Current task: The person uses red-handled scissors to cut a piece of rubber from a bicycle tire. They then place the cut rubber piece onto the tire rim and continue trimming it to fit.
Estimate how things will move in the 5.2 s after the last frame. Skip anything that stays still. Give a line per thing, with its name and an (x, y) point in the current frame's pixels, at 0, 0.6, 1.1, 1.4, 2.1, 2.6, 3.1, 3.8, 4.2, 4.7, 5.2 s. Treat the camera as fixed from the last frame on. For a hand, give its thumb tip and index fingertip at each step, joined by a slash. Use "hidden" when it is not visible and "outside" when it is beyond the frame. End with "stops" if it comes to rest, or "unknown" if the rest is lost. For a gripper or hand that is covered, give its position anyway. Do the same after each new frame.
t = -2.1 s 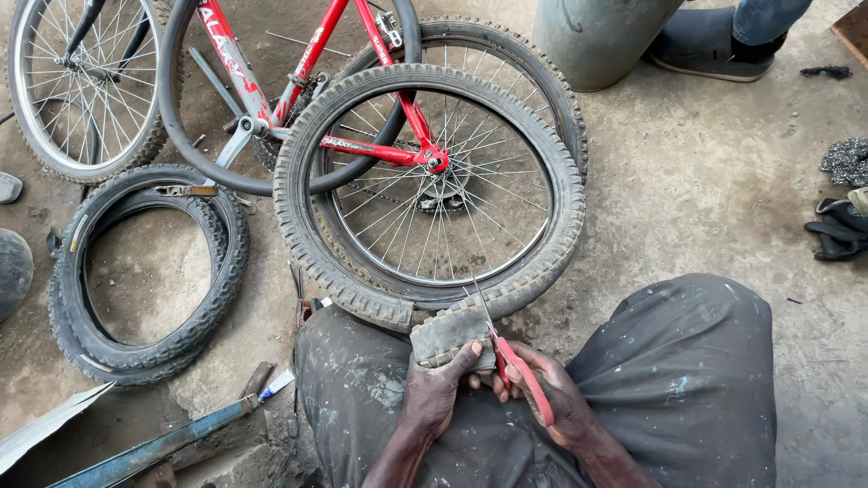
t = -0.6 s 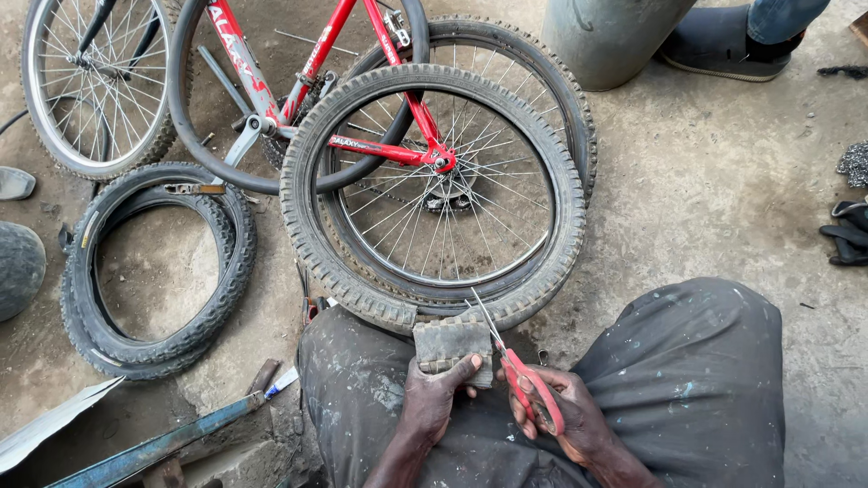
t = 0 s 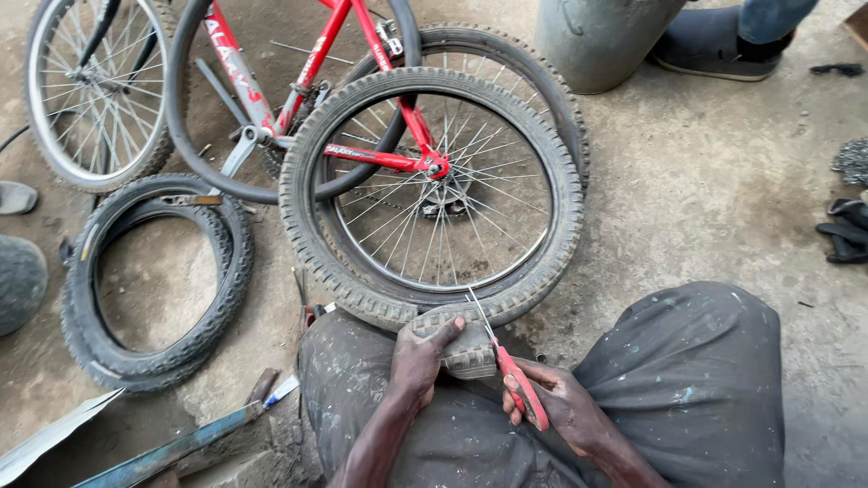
red-handled scissors: (507, 363) (512, 355) (506, 354) (511, 362) (504, 353) (501, 357) (498, 352) (493, 355) (491, 346) (481, 345) (516, 299)
small piece of tire rubber: (458, 344) (461, 340) (457, 344) (459, 346) (458, 354) (453, 356) (451, 358) (446, 364) (444, 366) (433, 368) (429, 327)
left hand: (464, 319)/(459, 316) (462, 321)/(464, 317) (459, 326)/(461, 318) (460, 327)/(460, 324) (461, 335)/(465, 336) (455, 341)/(459, 332) (454, 342)/(463, 332) (451, 349)/(456, 336) (449, 351)/(458, 343) (441, 354)/(444, 340) (434, 332)/(445, 310)
right hand: (508, 379)/(491, 363) (512, 369)/(496, 373) (511, 369)/(505, 392) (516, 379)/(514, 397) (504, 371)/(484, 370) (501, 382)/(501, 390) (501, 368)/(471, 359) (496, 369)/(472, 350) (498, 358)/(462, 347) (497, 354)/(466, 360) (527, 328)/(520, 295)

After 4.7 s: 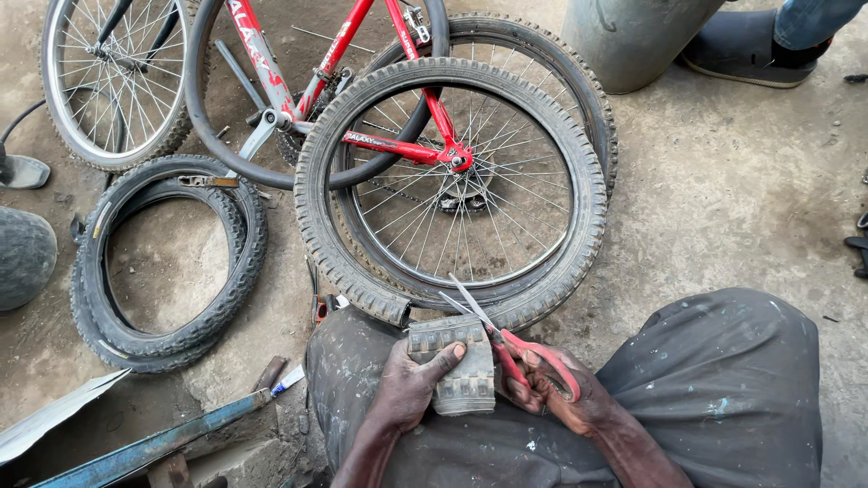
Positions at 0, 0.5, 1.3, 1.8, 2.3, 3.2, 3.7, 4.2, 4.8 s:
red-handled scissors: (505, 340) (541, 294) (521, 309) (518, 329) (512, 316) (510, 319) stops
small piece of tire rubber: (454, 362) (452, 319) (464, 189) (462, 183) (467, 181) (480, 196) (509, 195) (501, 185) (515, 172)
cut gray knobby bicycle tire: (450, 194) (449, 198) (449, 198) (449, 198) (449, 198) (449, 198) (449, 198) (445, 195) (306, 140)
left hand: (463, 349)/(465, 334) (459, 325)/(468, 303) (465, 192)/(466, 178) (438, 183)/(448, 171) (468, 195)/(470, 172) (482, 215)/(480, 199) (478, 207)/(446, 169) (525, 307)/(508, 278) (346, 216)/(318, 206)
right hand: (524, 350)/(488, 355) (554, 325)/(544, 291) (548, 325)/(538, 312) (551, 318)/(535, 314) (540, 317)/(534, 316) (517, 361)/(530, 360) (516, 208)/(522, 199) (510, 199)/(517, 191) (523, 186)/(530, 180)

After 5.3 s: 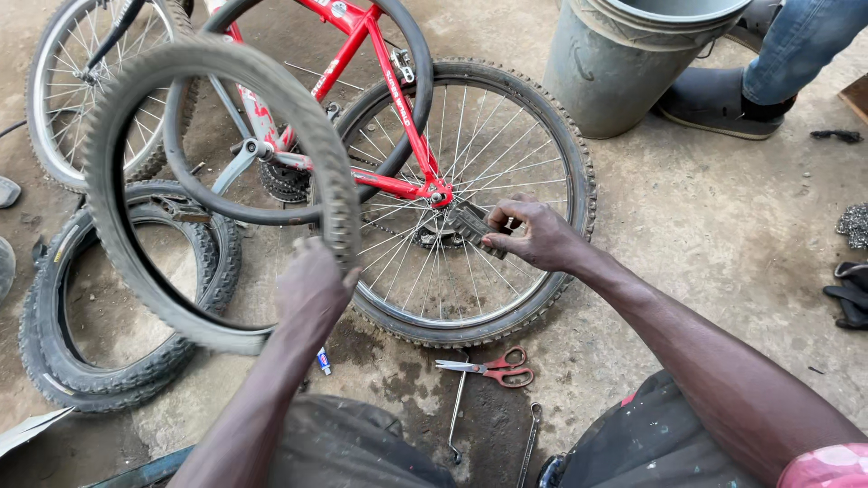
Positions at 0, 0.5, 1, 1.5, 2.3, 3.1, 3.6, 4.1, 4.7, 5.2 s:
small piece of tire rubber: (477, 228) (495, 228) (512, 234) (519, 237) (491, 286) (491, 283) (510, 250) (502, 275) (491, 292) (513, 280)
cut gray knobby bicycle tire: (222, 194) (223, 228) stops
left hand: (359, 278)/(315, 253) (477, 349)/(463, 323) (446, 357)/(445, 325) (414, 315)/(417, 297) (369, 283)/(377, 286) (479, 359)/(467, 318) (541, 350)/(542, 306) (414, 306)/(420, 299) (434, 335)/(441, 321) (472, 330)/(474, 315)
right hand: (485, 244)/(492, 237) (507, 248)/(512, 241) (521, 241)/(523, 229) (529, 243)/(529, 231) (503, 299)/(504, 290) (503, 295)/(505, 286) (525, 272)/(530, 262) (514, 293)/(516, 281) (504, 303)/(499, 291) (524, 298)/(521, 286)

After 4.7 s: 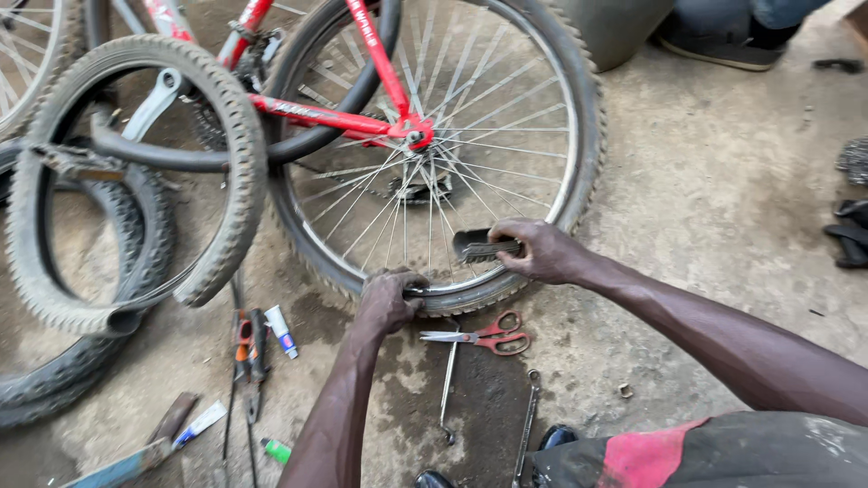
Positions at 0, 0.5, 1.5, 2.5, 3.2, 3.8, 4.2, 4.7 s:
small piece of tire rubber: (486, 245) (509, 231) (520, 223) (506, 235) (531, 192) (533, 184) (512, 220) (519, 210)
left hand: (419, 301)/(425, 286) (463, 293)/(465, 275) (406, 276)/(408, 270) (491, 304)/(486, 280) (498, 304)/(484, 298) (479, 304)/(470, 297) (427, 293)/(428, 299) (441, 290)/(440, 300)
right hand: (501, 257)/(494, 244) (522, 251)/(518, 238) (540, 237)/(524, 211) (508, 262)/(508, 239) (518, 225)/(542, 206) (528, 214)/(547, 201) (508, 247)/(519, 235) (514, 237)/(526, 223)

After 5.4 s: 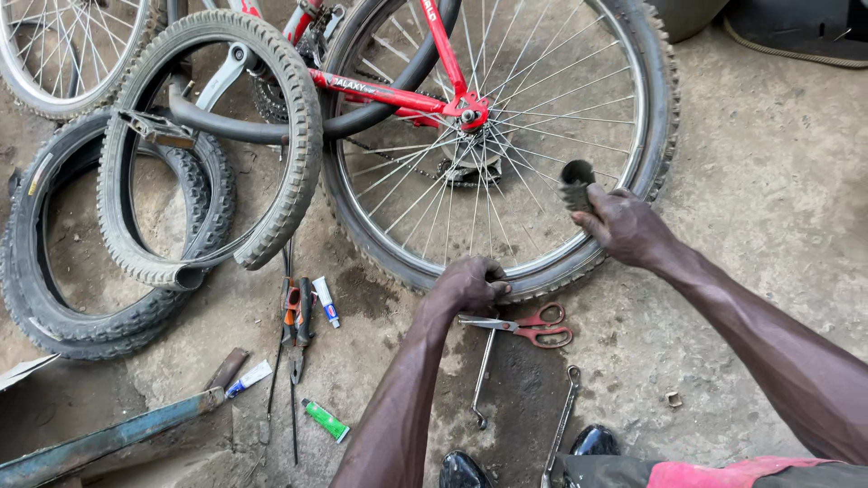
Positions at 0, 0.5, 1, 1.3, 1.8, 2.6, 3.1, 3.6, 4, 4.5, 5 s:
small piece of tire rubber: (579, 188) (575, 198) (516, 242) (520, 240) (523, 238) (514, 261) (518, 268) (520, 276) (520, 282) hidden hidden
left hand: (506, 289)/(503, 290) (470, 286)/(467, 287) (502, 308)/(499, 294) (510, 299)/(511, 281) (519, 282)/(521, 280) (517, 310)/(511, 256) (513, 318)/(510, 272) (516, 314)/(510, 266) (510, 311)/(508, 286) (510, 307)/(506, 278) (507, 314)/(510, 289)
right hand: (577, 222)/(592, 218) (576, 233)/(587, 227) (531, 248)/(529, 244) (532, 239)/(533, 239) (535, 234)/(538, 236) (526, 252)/(520, 251) (533, 272)/(537, 271) (525, 270)/(533, 278) (543, 306)/(537, 282) (547, 307)/(549, 286) (548, 304)/(548, 286)

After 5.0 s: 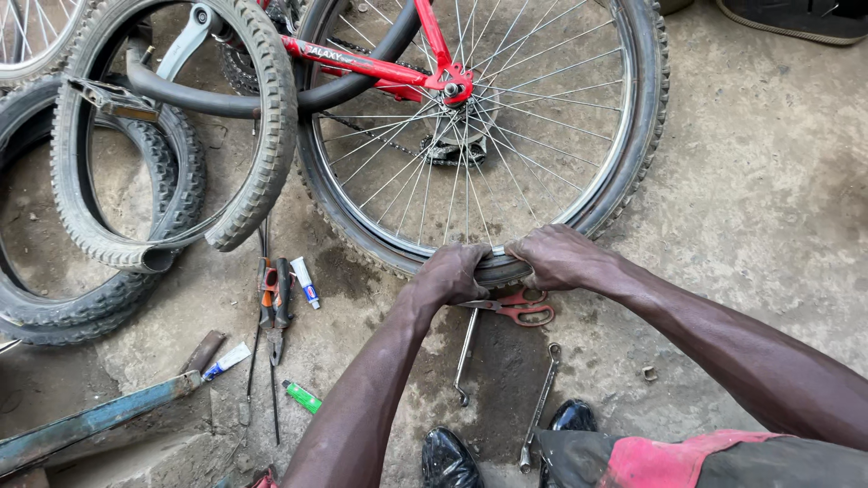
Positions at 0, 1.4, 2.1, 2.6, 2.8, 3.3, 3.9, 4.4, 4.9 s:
small piece of tire rubber: hidden hidden (490, 256) (492, 257) (492, 256) (493, 229) (503, 216) (500, 205) (467, 190)
left hand: (486, 293)/(489, 268) (475, 280)/(482, 272) (469, 295)/(483, 273) (466, 288)/(475, 276) (467, 285)/(476, 268) (483, 247)/(474, 241) (482, 200)/(482, 196) (498, 196)/(488, 167) (475, 181)/(466, 156)
right hand: (527, 283)/(528, 265) (507, 234)/(506, 218) (509, 256)/(507, 248) (511, 244)/(515, 252) (510, 255)/(512, 259) (515, 204)/(511, 210) (525, 195)/(528, 177) (520, 195)/(531, 179) (545, 323)/(532, 301)

